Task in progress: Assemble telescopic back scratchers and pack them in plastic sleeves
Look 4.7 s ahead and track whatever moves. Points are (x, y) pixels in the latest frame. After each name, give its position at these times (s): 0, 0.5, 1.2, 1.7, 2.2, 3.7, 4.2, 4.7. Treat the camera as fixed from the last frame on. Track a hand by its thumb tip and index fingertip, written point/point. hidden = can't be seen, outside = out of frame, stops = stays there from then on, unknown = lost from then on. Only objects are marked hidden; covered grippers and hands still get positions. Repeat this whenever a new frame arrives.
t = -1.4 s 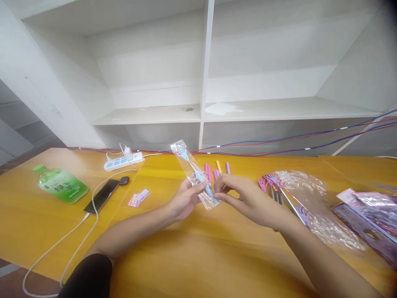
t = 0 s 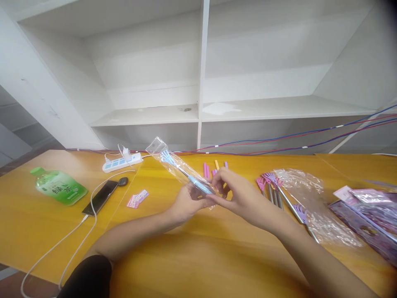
blue back scratcher in clear plastic sleeve: (185, 173) (183, 176) (186, 178) (180, 192) (186, 197) hidden hidden hidden
telescopic back scratcher with purple claw: (283, 193) (283, 193) (283, 193) (283, 193) (283, 193) (283, 193) (271, 181) (265, 176)
left hand: (217, 201)/(212, 187) (215, 203)/(212, 188) (217, 208)/(214, 191) (210, 213)/(221, 204) (213, 218)/(225, 214) (219, 225)/(227, 225) stops
right hand: (209, 195)/(216, 191) (206, 198)/(213, 203) (209, 196)/(217, 207) (209, 203)/(217, 215) (213, 210)/(225, 223) unknown

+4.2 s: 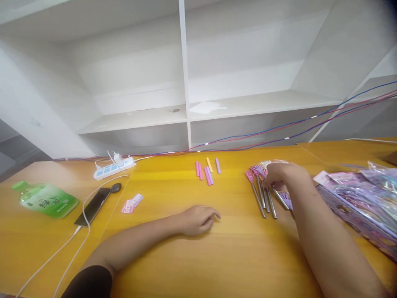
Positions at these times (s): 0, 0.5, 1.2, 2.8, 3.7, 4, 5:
telescopic back scratcher with purple claw: (256, 174) (253, 170) (233, 178) (215, 164) (211, 166) (210, 167) (216, 171)
light purple handle grip: (218, 166) (218, 166) (218, 166) (198, 189) (196, 192) stops
left hand: (213, 221)/(220, 219) (212, 222)/(221, 222) (212, 223)/(221, 222) (199, 189)/(202, 192) (199, 189)/(204, 191) (199, 189)/(203, 193) (199, 190)/(203, 195)

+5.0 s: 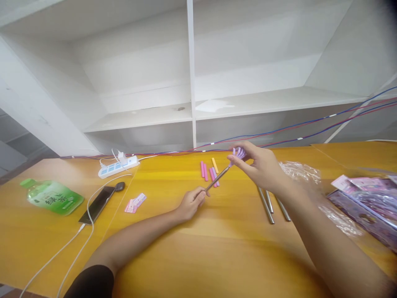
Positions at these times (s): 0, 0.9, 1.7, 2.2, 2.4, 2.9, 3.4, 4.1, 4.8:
telescopic back scratcher with purple claw: (223, 172) (227, 180) (225, 179) (223, 179) (223, 179) (219, 180) (214, 183) (210, 185) (216, 187)
right hand: (228, 158)/(231, 152) (234, 156)/(243, 166) (233, 155)/(243, 165) (231, 156)/(242, 165) (231, 156)/(241, 164) (226, 160)/(234, 166) (220, 163)/(227, 167) (213, 166)/(222, 170) (224, 182)/(229, 175)

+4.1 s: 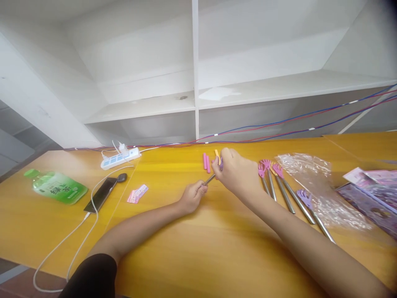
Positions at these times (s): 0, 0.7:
right hand: (216, 157)/(225, 161) (227, 174)/(233, 167)

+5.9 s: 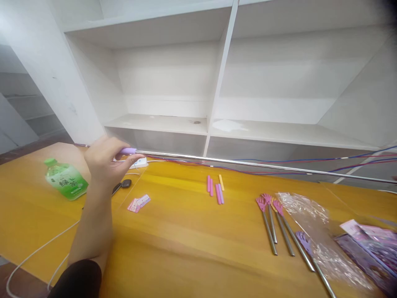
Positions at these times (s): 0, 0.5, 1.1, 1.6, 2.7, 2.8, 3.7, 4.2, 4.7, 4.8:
telescopic back scratcher with purple claw: (267, 167) (221, 192) (218, 190) (215, 195) (214, 201) (215, 201) (242, 169) stops
light purple handle grip: (127, 151) (189, 184) (195, 189) (198, 193) hidden hidden hidden (153, 157) (148, 154) (149, 155)
left hand: (142, 152)/(129, 154) (198, 183)/(185, 185) (199, 190)/(192, 192) (203, 196)/(194, 196) (205, 204)/(196, 203) (205, 204)/(197, 203) (159, 155)/(157, 156) (161, 157)/(154, 160) (149, 148)/(143, 156) (149, 148)/(143, 156)

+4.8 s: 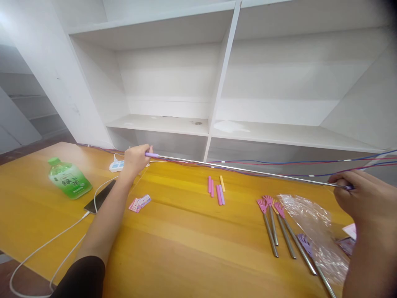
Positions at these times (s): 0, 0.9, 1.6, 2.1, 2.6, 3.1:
telescopic back scratcher with purple claw: (244, 171) (243, 169) (245, 170) (212, 186) stops
light purple handle grip: (150, 155) (146, 152) (144, 153) (195, 184) (196, 186) (197, 186)
left hand: (151, 148)/(145, 157) (144, 145)/(140, 153) (143, 145)/(137, 154) (186, 181)/(186, 184) (191, 185)/(189, 189) (202, 191)/(192, 189)
right hand: (345, 175)/(334, 178) (343, 176)/(334, 179) (353, 177)/(338, 176) (236, 184)/(233, 188) (227, 187)/(227, 190) (230, 187)/(228, 189)

